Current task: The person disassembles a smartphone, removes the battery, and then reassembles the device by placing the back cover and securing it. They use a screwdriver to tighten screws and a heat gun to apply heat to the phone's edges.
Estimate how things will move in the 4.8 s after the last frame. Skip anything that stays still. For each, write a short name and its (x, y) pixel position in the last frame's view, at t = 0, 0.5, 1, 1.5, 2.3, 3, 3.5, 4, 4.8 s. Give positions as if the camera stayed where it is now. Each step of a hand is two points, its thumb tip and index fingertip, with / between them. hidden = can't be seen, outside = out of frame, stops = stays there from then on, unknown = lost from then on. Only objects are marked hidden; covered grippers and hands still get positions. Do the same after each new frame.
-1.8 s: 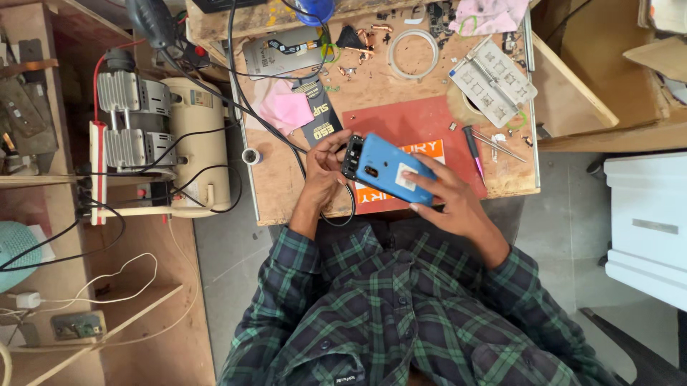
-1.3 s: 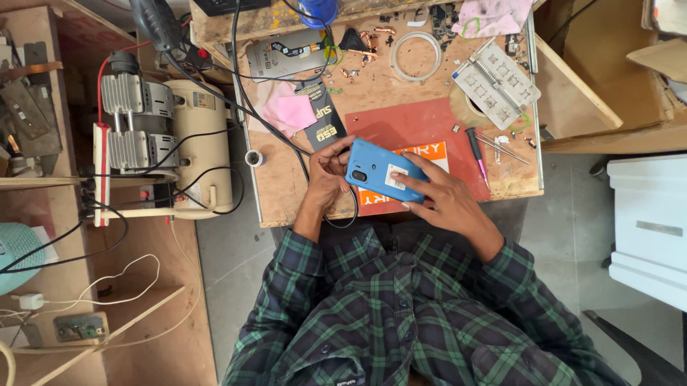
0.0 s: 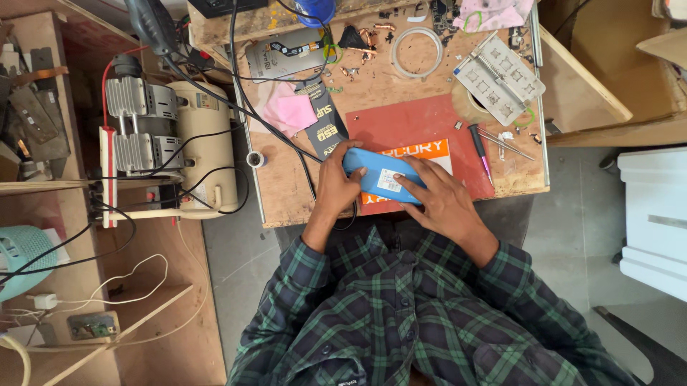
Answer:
left hand: (363, 170)/(358, 143) (365, 161)/(357, 143) (361, 161)/(356, 141) (355, 149)/(354, 150) (349, 148)/(351, 158) (349, 148)/(346, 158) (351, 150)/(352, 154) (351, 155)/(352, 154) (365, 178)/(368, 165)
right hand: (405, 204)/(398, 176) (408, 203)/(404, 175) (404, 205)/(398, 176) (402, 208)/(392, 173) (379, 198)/(373, 172) (379, 200)/(371, 174) (378, 196)/(370, 168) (377, 196)/(371, 165) (418, 181)/(409, 162)

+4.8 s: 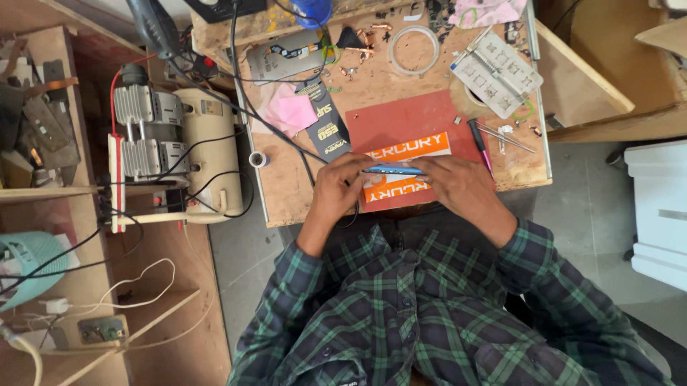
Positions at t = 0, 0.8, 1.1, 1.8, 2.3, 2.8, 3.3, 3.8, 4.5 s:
blue smartphone: (393, 169) (410, 163) (410, 162) (422, 165) (403, 169) (401, 170) (411, 171) stops
left hand: (369, 178)/(372, 164) (375, 165)/(376, 155) (381, 165)/(377, 154) (408, 173)/(415, 160) (394, 174)/(385, 167) (382, 173)/(383, 169) (386, 177)/(387, 167) (384, 178)/(385, 167) (397, 176)/(399, 165)
right hand: (422, 180)/(413, 161) (441, 173)/(440, 159) (450, 169)/(444, 166) (444, 172)/(449, 157) (425, 176)/(430, 160) (424, 174)/(418, 171) (446, 179)/(445, 163) (454, 180)/(457, 159) (438, 172)/(441, 158)

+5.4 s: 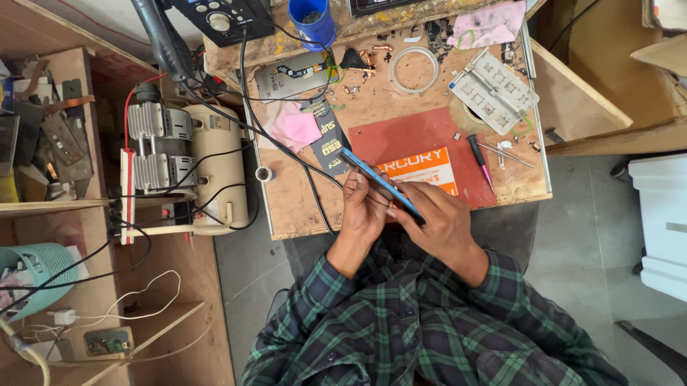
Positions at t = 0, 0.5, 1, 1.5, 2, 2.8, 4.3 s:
blue smartphone: (381, 183) (390, 211) (429, 164) (440, 171) (391, 216) (335, 196) (144, 230)
pink wipe: (299, 130) (299, 130) (298, 124) (297, 106) stops
left hand: (361, 175)/(367, 167) (379, 187)/(368, 171) (298, 136)/(293, 120) (391, 185)/(388, 152) (391, 162)/(391, 147) (334, 206)/(337, 189) (161, 352)/(149, 338)
right hand: (392, 208)/(402, 186) (403, 232)/(404, 206) (434, 179)/(436, 158) (436, 191)/(439, 168) (390, 235)/(392, 199) (345, 256)/(345, 206) (143, 225)/(149, 208)

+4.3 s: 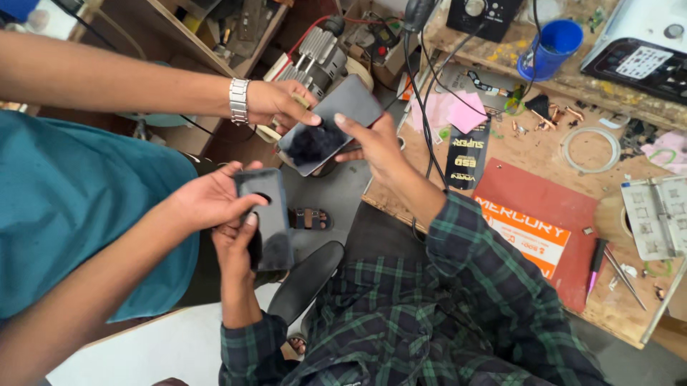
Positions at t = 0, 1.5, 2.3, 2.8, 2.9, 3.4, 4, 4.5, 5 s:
smartphone with red patterned back: (264, 219) (514, 239) (516, 236) (517, 247) (521, 244) (522, 249) (522, 249) (523, 252) (542, 256)
small white spool: (399, 143) (399, 143) (399, 143) (403, 154) (413, 143) (520, 56) (542, 62) stops
black heat gun cable: (432, 155) (449, 181) (357, 99) (426, 99) stops
left hand: (253, 221)/(250, 204) (419, 236)/(427, 229) (311, 111)/(317, 96) (415, 155)/(411, 126) (423, 147)/(418, 119) (519, 70)/(525, 43) (536, 150)/(536, 95) (535, 114)/(514, 61) (491, 189)/(511, 170)
right hand: (339, 120)/(340, 111) (509, 245)/(517, 214) (507, 244)/(523, 215) (507, 252)/(523, 221) (509, 251)/(525, 221) (511, 253)/(527, 224) (510, 253)/(525, 226) (509, 255)/(527, 225) (537, 263)/(545, 247)

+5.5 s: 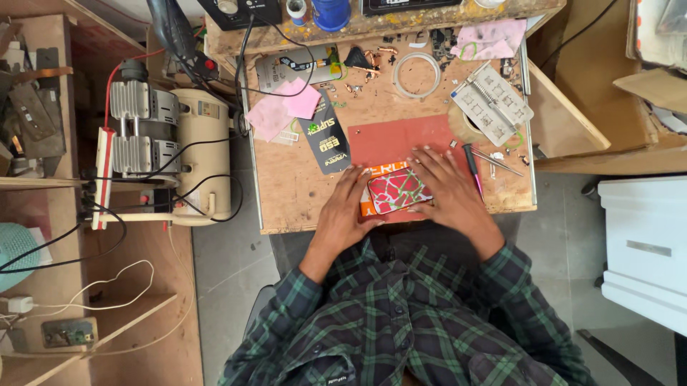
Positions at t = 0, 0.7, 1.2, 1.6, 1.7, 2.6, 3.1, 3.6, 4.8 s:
smartphone with red patterned back: (404, 190) (412, 190) (410, 192) (405, 181) (405, 180) (416, 184) (399, 180) (410, 179) (416, 172)
orange and white Mercury packet: (392, 189) (393, 182) (285, 139) (279, 144) (284, 139) stops
grey metal fixture plate: (492, 104) (492, 104) (492, 104) (492, 104) (492, 104) (492, 104) (492, 104) (492, 104) outside
left hand: (380, 223)/(368, 172) (369, 185)/(368, 171) (274, 169)/(268, 171) (306, 184)/(299, 168) (357, 189)/(348, 168) (392, 192)/(392, 160) (396, 191)/(385, 183) (390, 200)/(381, 150) (393, 200)/(383, 147)
right hand: (411, 209)/(411, 161) (420, 211)/(422, 173) (415, 212)/(418, 169) (407, 204)/(409, 161) (406, 204)/(408, 160) (435, 206)/(432, 158) (412, 194)/(428, 154) (455, 138)/(456, 123) outside

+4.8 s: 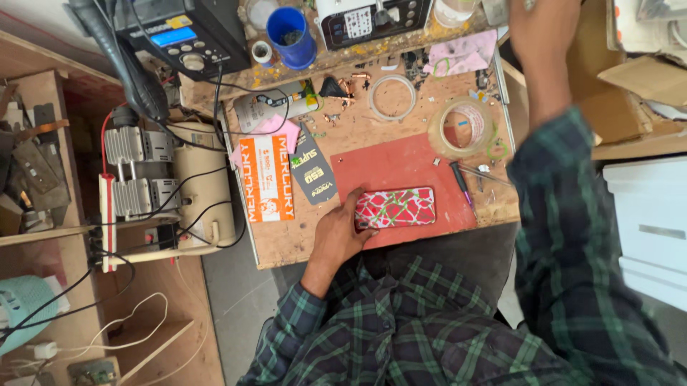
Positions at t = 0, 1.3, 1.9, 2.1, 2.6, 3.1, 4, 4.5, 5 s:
smartphone with red patterned back: (395, 208) (390, 214) (394, 223) (392, 224) (377, 219) (379, 233) (372, 219) stops
grey metal fixture plate: (498, 11) hidden (506, 36) stops
black and pink screwdriver: (463, 187) (466, 171) stops
left hand: (375, 235)/(361, 186) (375, 248)/(351, 191) (374, 253)/(350, 192) (372, 249)/(343, 191) (373, 245)/(345, 200) (361, 248)/(336, 204) (36, 85)/(19, 84) unknown
right hand: (502, 28)/(523, 6) (462, 171)/(470, 156) (436, 173)/(439, 168) (438, 161)/(444, 158) (396, 231)/(388, 196) (431, 203)/(439, 204) (403, 259)/(405, 258) (412, 272)/(414, 269) (410, 277)/(411, 273)

